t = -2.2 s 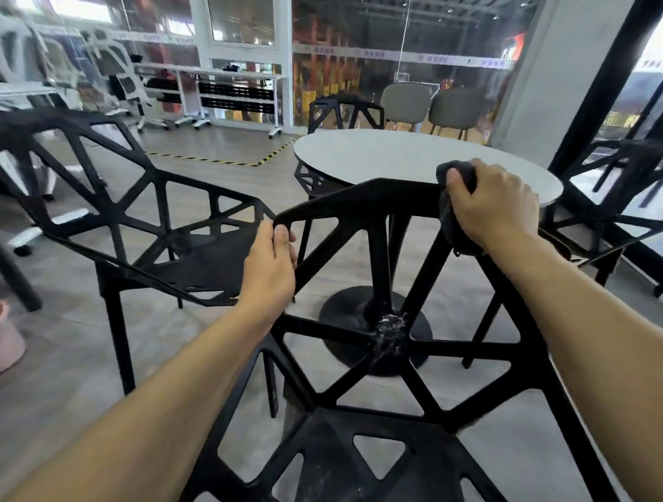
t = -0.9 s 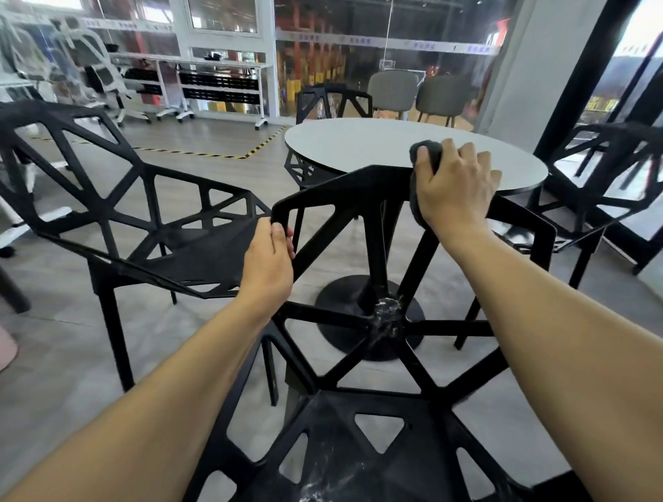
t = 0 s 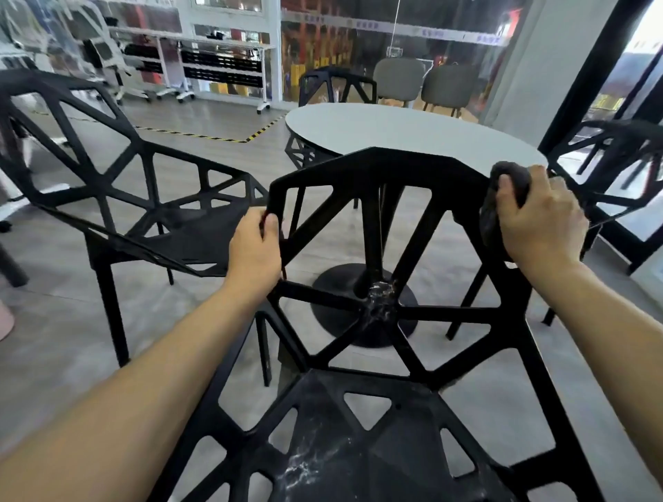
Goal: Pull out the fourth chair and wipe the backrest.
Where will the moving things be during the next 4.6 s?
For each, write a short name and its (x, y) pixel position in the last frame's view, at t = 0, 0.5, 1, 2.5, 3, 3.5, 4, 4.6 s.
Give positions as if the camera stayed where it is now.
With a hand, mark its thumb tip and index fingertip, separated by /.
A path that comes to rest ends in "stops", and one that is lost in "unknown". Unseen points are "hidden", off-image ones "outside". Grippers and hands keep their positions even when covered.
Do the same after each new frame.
black geometric lattice chair: (370, 376) (357, 374) (345, 382) (363, 380) stops
dark gray cleaning cloth: (503, 202) (352, 181) (285, 243) (367, 264) (382, 305) (377, 306) (392, 250) (412, 228)
left hand: (267, 215)/(279, 223) (254, 265)/(267, 272) (248, 269)/(273, 263) (325, 296)/(330, 286) (315, 299)/(333, 287) (310, 300)/(330, 287) (317, 297)/(329, 292) (316, 301)/(331, 289)
right hand: (508, 180)/(531, 181) (352, 180)/(365, 182) (285, 251)/(292, 243) (366, 280)/(360, 265) (387, 313)/(388, 308) (378, 316)/(377, 308) (391, 267)/(397, 249) (415, 235)/(419, 223)

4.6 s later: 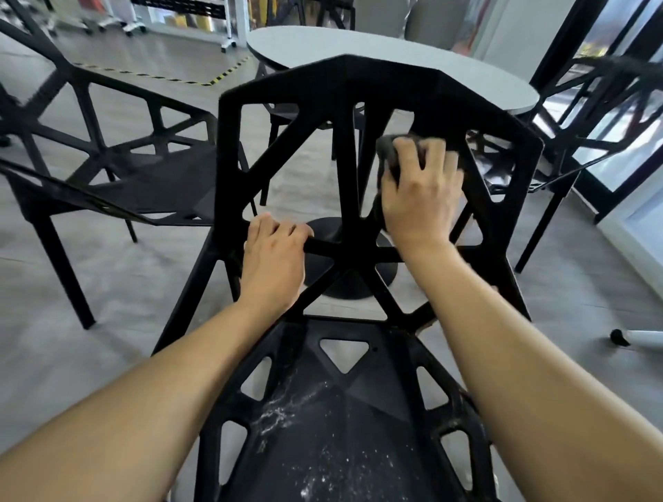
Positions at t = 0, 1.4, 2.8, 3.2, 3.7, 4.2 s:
black geometric lattice chair: (345, 326) (309, 345) (318, 345) (315, 345) (312, 340) (337, 327)
dark gray cleaning cloth: (394, 160) (204, 247) (280, 329) (215, 254) (297, 248) (314, 223)
left hand: (287, 247)/(304, 234) (159, 319)/(179, 305) (158, 319)/(174, 298) (157, 321)/(180, 298) (184, 318)/(188, 267) (279, 234)/(289, 188)
right hand: (397, 168)/(402, 155) (205, 252)/(208, 229) (290, 325)/(292, 314) (218, 244)/(227, 233) (302, 240)/(308, 223) (317, 245)/(306, 212)

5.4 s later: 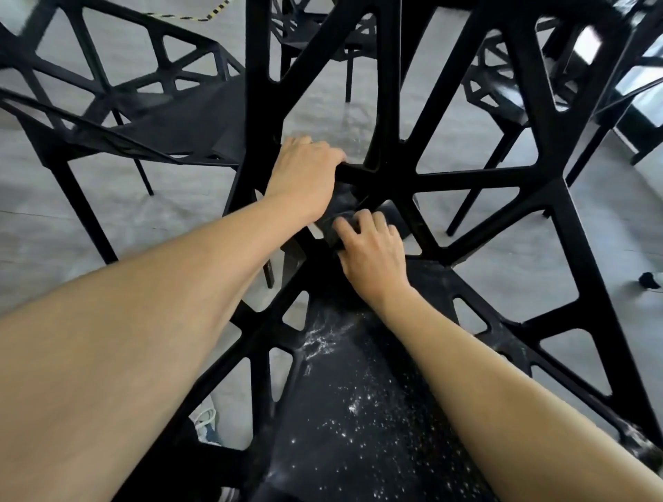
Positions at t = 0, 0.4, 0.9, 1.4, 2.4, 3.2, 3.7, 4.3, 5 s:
dark gray cleaning cloth: (346, 228) (365, 220) (400, 203) (403, 203) (441, 157) (566, 162) (440, 242) (421, 262) (318, 253)
left hand: (319, 152)/(343, 144) (321, 156)/(342, 151) (350, 179)/(355, 164) (355, 175)/(354, 164) (345, 167)/(355, 159) (346, 171)/(360, 154) (347, 167)/(363, 153) (224, 223)/(230, 182) (212, 238)/(230, 225)
right hand: (348, 246)/(346, 223) (373, 229)/(363, 210) (414, 215)/(398, 197) (410, 208)/(400, 192) (441, 160)/(455, 152) (568, 178)/(600, 140) (440, 277)/(455, 260) (426, 272)/(436, 260) (321, 260)/(330, 244)

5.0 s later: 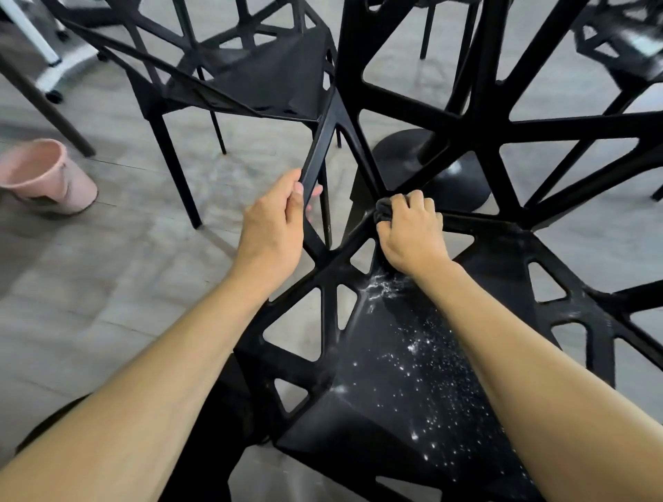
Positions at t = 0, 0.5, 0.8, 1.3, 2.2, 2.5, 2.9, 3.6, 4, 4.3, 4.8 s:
black geometric lattice chair: (454, 224) (451, 224) (450, 221) (453, 220) (463, 222) (463, 223) (461, 227) (451, 220) (442, 219) (434, 219) (434, 239)
dark gray cleaning cloth: (386, 213) (334, 256) (382, 211) (350, 275) (419, 264) (356, 316) (378, 280) (389, 202) (347, 194) (300, 99) (228, 286)
left hand: (295, 185)/(310, 175) (292, 185)/(307, 183) (293, 183)/(307, 172) (297, 186)/(304, 171) (284, 233)/(283, 212) (282, 235)/(282, 213) (281, 232)/(287, 224) (277, 224)/(288, 236) (277, 225)/(293, 224) (246, 274)/(261, 274) (188, 250)/(212, 235)
right hand: (389, 221)/(399, 206) (337, 276)/(341, 248) (392, 220)/(399, 203) (348, 292)/(357, 266) (419, 272)/(430, 260) (356, 327)/(359, 305) (378, 288)/(386, 270) (391, 211)/(404, 194) (349, 191)/(361, 174) (294, 97)/(303, 71) (228, 297)/(238, 270)

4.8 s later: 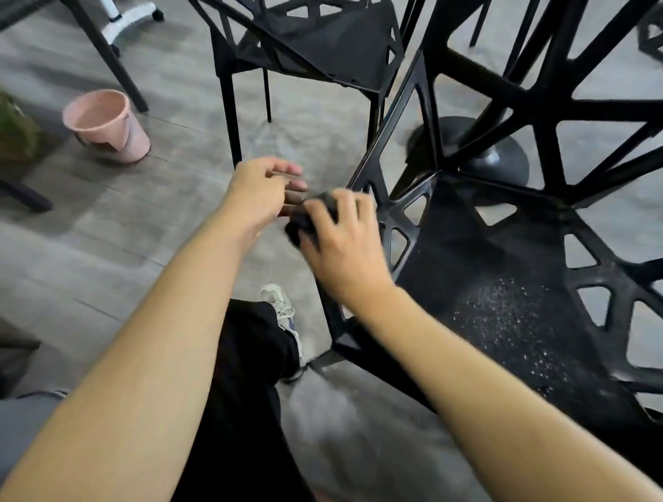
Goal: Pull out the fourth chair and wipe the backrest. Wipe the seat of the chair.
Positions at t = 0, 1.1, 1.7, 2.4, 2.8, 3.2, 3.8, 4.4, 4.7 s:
black geometric lattice chair: (497, 194) (503, 194) (508, 184) (495, 177) stops
dark gray cleaning cloth: (309, 219) (340, 279) (383, 201) (437, 167) (512, 155) (464, 164) (384, 265) (464, 296) (511, 239)
left hand: (276, 187)/(298, 177) (339, 202)/(338, 199) (340, 192)/(338, 190) (396, 196)/(401, 172) (386, 206)/(393, 188) (389, 197)/(395, 190) (381, 199)/(396, 185) (411, 237)/(419, 212) (411, 238)/(414, 215)
right hand: (310, 228)/(317, 208) (340, 284)/(360, 268) (387, 194)/(404, 187) (434, 170)/(453, 157) (514, 159)/(539, 149) (471, 155)/(490, 145) (382, 272)/(398, 259) (470, 305)/(488, 286) (517, 243)/(539, 228)

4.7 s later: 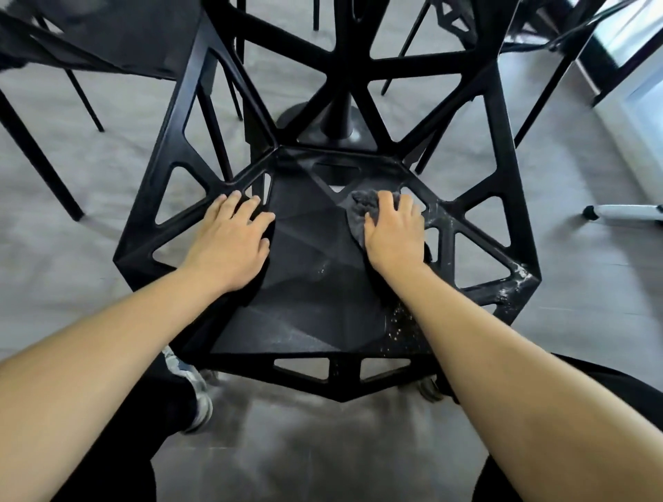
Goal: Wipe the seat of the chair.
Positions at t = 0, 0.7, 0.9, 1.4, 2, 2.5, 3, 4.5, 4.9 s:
dark gray cleaning cloth: (364, 214) (325, 180) (310, 203) (386, 198) (385, 282) (333, 323) (395, 317) (388, 159) (414, 214)
left hand: (265, 237)/(265, 211) (275, 234)/(269, 204) (263, 234)/(257, 200) (265, 233)/(259, 200) (294, 260)/(301, 237) (302, 277)/(310, 253) (291, 279)/(307, 258) (377, 239)/(368, 209) (380, 244)/(373, 213)
right hand: (369, 217)/(384, 198) (334, 179)/(344, 171) (319, 208)/(323, 192) (393, 202)/(405, 183) (397, 292)/(410, 270) (334, 338)/(347, 309) (403, 332)/(417, 306) (406, 158)/(411, 135) (441, 211)/(436, 207)

